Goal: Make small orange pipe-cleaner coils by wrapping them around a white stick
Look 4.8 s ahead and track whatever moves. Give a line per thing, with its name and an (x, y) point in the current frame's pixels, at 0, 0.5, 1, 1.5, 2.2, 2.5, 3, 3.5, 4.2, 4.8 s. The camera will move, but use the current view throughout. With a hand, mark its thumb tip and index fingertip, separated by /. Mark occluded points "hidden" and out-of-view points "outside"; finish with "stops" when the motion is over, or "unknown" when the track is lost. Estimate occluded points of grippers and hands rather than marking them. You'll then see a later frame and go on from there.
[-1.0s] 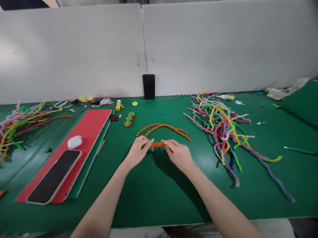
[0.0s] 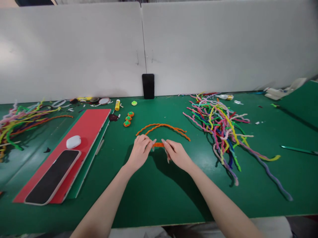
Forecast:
right hand: (164, 142)/(167, 153) (163, 146)/(160, 144) (163, 143)/(165, 153) (162, 147)/(158, 145) (161, 146)/(160, 152) (160, 148)/(158, 147) (159, 151)/(158, 151) (161, 146)/(158, 146) (161, 145)/(159, 145) (162, 143)/(160, 145)

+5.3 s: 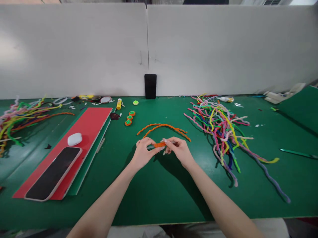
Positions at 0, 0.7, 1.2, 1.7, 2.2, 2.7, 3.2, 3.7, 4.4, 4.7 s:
orange pipe-cleaner coil: (160, 145) (158, 146) (160, 144) (163, 145) (165, 149) (162, 148) (163, 150) (163, 148) (160, 147) (161, 145)
white stick: (156, 146) (157, 146) (157, 147) (161, 148) (164, 153) (162, 150) (162, 151) (163, 148) stops
left hand: (162, 148)/(156, 150) (156, 141)/(156, 151) (156, 141)/(156, 154) (159, 145)/(164, 155) (168, 157)/(166, 162) (164, 152)/(165, 152) (164, 151)/(163, 155) (163, 150)/(164, 154) (161, 150)/(162, 155) (160, 149)/(163, 154)
right hand: (165, 141)/(163, 143) (164, 144)/(162, 144) (166, 142)/(162, 139) (169, 140)/(163, 141) (166, 144)/(166, 147) (164, 144)/(164, 147) (165, 145)/(163, 146) (162, 144)/(162, 146) (160, 146)/(159, 146) (160, 147)/(159, 141)

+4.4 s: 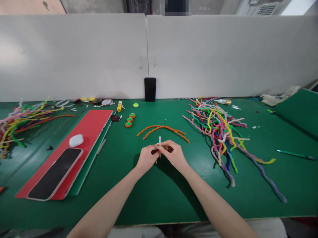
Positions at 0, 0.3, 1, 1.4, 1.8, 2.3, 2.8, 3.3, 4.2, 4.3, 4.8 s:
orange pipe-cleaner coil: (160, 148) (160, 145) (161, 148) (161, 149) (160, 149) (159, 151) (159, 149) (158, 147) (156, 143) (154, 142) (154, 149)
white stick: (160, 149) (160, 147) (162, 148) (162, 147) (161, 147) (159, 150) (161, 147) (158, 154) (155, 140) (152, 140) (154, 149)
left hand: (160, 151)/(161, 156) (160, 150)/(162, 154) (163, 151)/(164, 154) (163, 151)/(163, 155) (161, 151)/(162, 155) (159, 153)/(162, 156) (160, 154)/(165, 145) (161, 147)/(164, 144) (151, 139)/(152, 133) (146, 136)/(143, 128) (155, 141)/(158, 144)
right hand: (159, 147)/(159, 147) (159, 148)/(158, 142) (162, 144)/(159, 143) (161, 145)/(159, 144) (160, 146)/(159, 146) (158, 148)/(158, 148) (160, 145)/(159, 146) (156, 152)/(152, 151) (155, 149)/(154, 152) (154, 150)/(153, 153) (151, 154)/(152, 156)

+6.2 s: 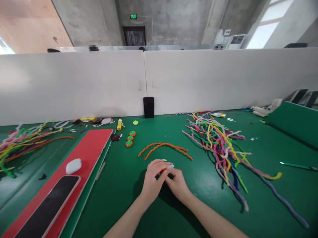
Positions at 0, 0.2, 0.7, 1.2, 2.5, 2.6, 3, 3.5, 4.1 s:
orange pipe-cleaner coil: (163, 172) (163, 171) (164, 171) (164, 171) (163, 167) (164, 167) (167, 163) (165, 168) (164, 167)
white stick: (165, 170) (164, 168) (162, 167) (162, 166) (162, 168) (163, 168) (168, 163) (166, 168) (165, 167)
left hand: (167, 170)/(172, 167) (165, 168)/(168, 165) (164, 166)/(167, 166) (165, 167)/(168, 163) (160, 167)/(166, 163) (161, 168)/(167, 163) (161, 166)/(157, 152) (169, 174)/(166, 159) (167, 170)/(166, 162)
right hand: (161, 172)/(157, 176) (161, 171)/(157, 170) (163, 170)/(158, 168) (164, 170)/(160, 168) (167, 165)/(159, 164) (166, 164)/(159, 163) (169, 160)/(165, 157) (167, 163)/(160, 164) (170, 159)/(169, 161)

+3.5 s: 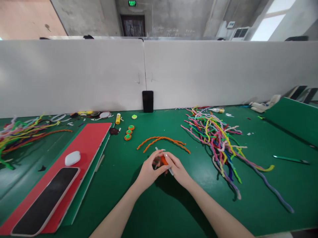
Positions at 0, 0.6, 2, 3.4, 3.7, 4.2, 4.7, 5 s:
white stick: (164, 161) (163, 160) (160, 156) (163, 155) (163, 155) (163, 155) (160, 155) (158, 156)
left hand: (167, 166)/(164, 151) (165, 162)/(165, 155) (158, 156)/(164, 155) (163, 159)/(168, 157) (161, 158)/(168, 157) (160, 158)/(165, 156) (156, 154)/(160, 148) (154, 152)/(159, 150)
right hand: (165, 155)/(159, 157) (168, 152)/(167, 153) (158, 164)/(156, 169) (161, 161)/(160, 168) (160, 161)/(159, 169) (159, 161)/(159, 168) (159, 162)/(158, 168) (160, 163)/(156, 161)

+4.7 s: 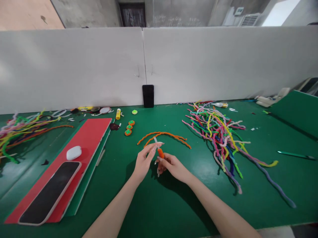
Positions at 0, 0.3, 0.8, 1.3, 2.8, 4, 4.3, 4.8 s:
orange pipe-cleaner coil: (161, 153) (160, 154) (158, 160) (160, 163) (165, 167) (162, 166) (162, 166) (162, 172)
white stick: (160, 150) (158, 151) (159, 161) (160, 164) (165, 167) (158, 159) (157, 157) (144, 150)
left hand: (155, 149)/(160, 143) (153, 147)/(159, 145) (155, 147)/(157, 142) (157, 148)/(160, 146) (159, 150)/(165, 153) (152, 146)/(155, 147) (150, 145)/(154, 145) (135, 139)/(138, 139)
right hand: (159, 157)/(158, 163) (159, 158)/(156, 156) (160, 159)/(154, 165) (160, 159)/(156, 164) (161, 156)/(157, 164) (160, 158)/(156, 166) (159, 157)/(158, 166) (157, 161)/(155, 172)

